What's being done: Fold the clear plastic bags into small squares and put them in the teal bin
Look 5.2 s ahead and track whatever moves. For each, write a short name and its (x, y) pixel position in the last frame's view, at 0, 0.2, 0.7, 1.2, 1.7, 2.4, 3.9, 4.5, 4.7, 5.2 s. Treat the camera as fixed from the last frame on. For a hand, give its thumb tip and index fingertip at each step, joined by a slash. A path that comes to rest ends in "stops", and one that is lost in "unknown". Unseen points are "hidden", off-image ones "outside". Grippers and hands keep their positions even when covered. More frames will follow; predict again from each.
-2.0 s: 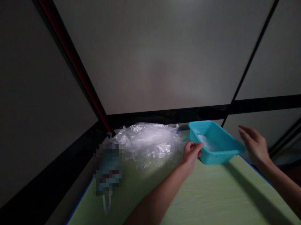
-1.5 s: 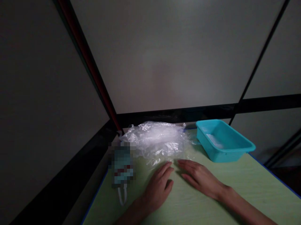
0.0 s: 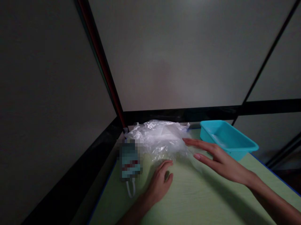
clear plastic bag: (176, 145) (191, 150) (194, 185) (196, 190) (194, 193) (203, 200) (195, 193) (195, 197) stops
left hand: (171, 175)/(175, 165) (169, 167)/(168, 158) (165, 161)/(166, 155) (173, 184)/(172, 166) (171, 184)/(173, 168) (185, 192)/(191, 180) (183, 188)/(178, 166) (183, 191)/(177, 168) (183, 192)/(177, 168) (180, 187)/(178, 166)
right hand: (194, 155)/(185, 141) (219, 149)/(204, 139) (215, 172)/(207, 167) (222, 185)/(215, 182) (205, 203)/(192, 178) (193, 189)/(184, 173) (199, 180)/(198, 160) (188, 186)/(183, 165) unknown

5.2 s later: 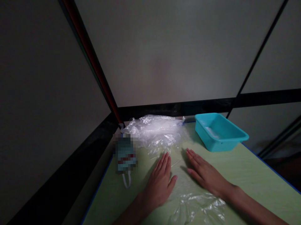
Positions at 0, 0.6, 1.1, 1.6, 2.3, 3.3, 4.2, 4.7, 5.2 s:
clear plastic bag: (188, 187) (187, 190) (188, 189) (185, 186) (187, 195) (182, 192) (180, 189) (180, 186) (185, 192)
left hand: (174, 178)/(172, 159) (177, 183)/(173, 163) (176, 181)/(172, 161) (175, 179)/(171, 158) (180, 204)/(173, 178) outside outside outside (181, 194)/(178, 171)
right hand: (188, 171)/(185, 153) (190, 175)/(185, 158) (193, 171)/(190, 154) (191, 170)/(190, 153) (168, 185)/(166, 168) (186, 188)/(180, 167) (199, 185)/(193, 162) (203, 194)/(194, 170) (185, 182)/(179, 163)

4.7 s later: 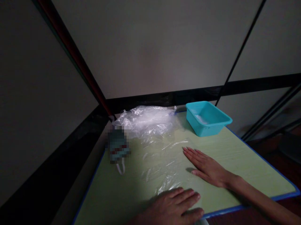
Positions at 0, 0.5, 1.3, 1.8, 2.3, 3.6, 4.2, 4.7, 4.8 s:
clear plastic bag: (171, 169) (176, 173) (174, 173) (174, 173) (175, 169) (176, 165) (177, 166) (175, 165) (173, 163)
left hand: (192, 224)/(201, 213) (172, 175)/(170, 156) (172, 178)/(167, 157) (169, 179)/(166, 157) (162, 181)/(161, 158) (163, 176)/(165, 153) (162, 176)/(164, 154) (179, 186)/(174, 183) (182, 197)/(174, 196)
right hand: (191, 173)/(183, 153) (175, 165)/(170, 149) (171, 170)/(167, 153) (180, 164)/(177, 146) (190, 158)/(188, 141) (186, 159)/(182, 143) (190, 158)/(186, 141) (185, 153)/(178, 137) (184, 156)/(176, 140)

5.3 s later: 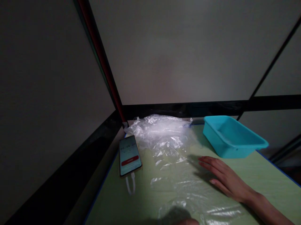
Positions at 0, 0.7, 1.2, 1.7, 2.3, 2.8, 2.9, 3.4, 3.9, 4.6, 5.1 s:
clear plastic bag: (189, 191) (186, 191) (186, 192) (189, 188) (193, 189) (189, 185) stops
left hand: (158, 145)/(162, 140) (148, 134)/(148, 138) (176, 174)/(179, 169) outside (184, 201)/(193, 183) outside/(200, 224) outside/(201, 224) (201, 223)/(200, 223) (191, 206)/(199, 210) outside/(214, 206) outside/(214, 206)
right hand: (209, 183)/(198, 165) (213, 178)/(204, 163) (211, 179)/(201, 167) (207, 182)/(199, 175) (222, 184)/(214, 184) (222, 204)/(217, 204) (221, 209)/(216, 206) (220, 204)/(226, 210) (227, 198)/(247, 216) (217, 202)/(221, 207) (225, 194)/(245, 218)

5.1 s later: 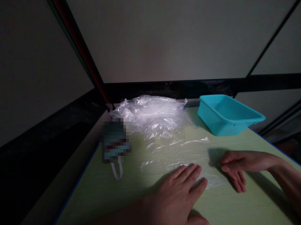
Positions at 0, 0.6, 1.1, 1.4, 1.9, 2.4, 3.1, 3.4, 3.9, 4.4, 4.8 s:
clear plastic bag: (182, 163) (181, 170) (178, 169) (178, 168) (178, 169) (178, 168) (178, 170) (178, 171) (178, 171) (179, 171) (181, 170)
left hand: outside/(209, 182) (172, 155)/(175, 147) (161, 147)/(161, 139) (161, 147)/(161, 139) (164, 147)/(164, 141) (168, 150)/(170, 151) (166, 149)/(170, 146) (168, 149)/(172, 142) (165, 148)/(170, 138) (167, 149)/(171, 150) (174, 159)/(178, 154)
right hand: (220, 169)/(238, 189) (188, 149)/(185, 151) (185, 152)/(183, 156) (185, 152)/(184, 156) (185, 152)/(184, 156) (182, 155)/(180, 151) (181, 163)/(174, 151) (182, 168)/(170, 151) (182, 170)/(169, 154) (185, 159)/(178, 153) (185, 155)/(178, 147)

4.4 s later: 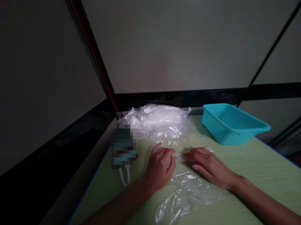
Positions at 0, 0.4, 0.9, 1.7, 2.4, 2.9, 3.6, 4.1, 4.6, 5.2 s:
clear plastic bag: (186, 180) (188, 179) (189, 181) (189, 180) (190, 180) (190, 179) (190, 179) stops
left hand: (173, 157)/(177, 157) (180, 168)/(184, 162) (185, 173)/(186, 160) (187, 174)/(186, 165) (194, 188)/(183, 156) (194, 189)/(183, 156) (195, 190)/(186, 158) (196, 192)/(187, 158) (197, 193)/(187, 157) (196, 189)/(187, 156)
right hand: (192, 168)/(184, 161) (192, 164)/(184, 155) (193, 164)/(189, 160) (192, 161)/(187, 155) (192, 175)/(182, 154) (194, 168)/(185, 151) (193, 169)/(184, 152) (194, 166)/(185, 150) (203, 163)/(193, 156) (206, 155)/(201, 156)

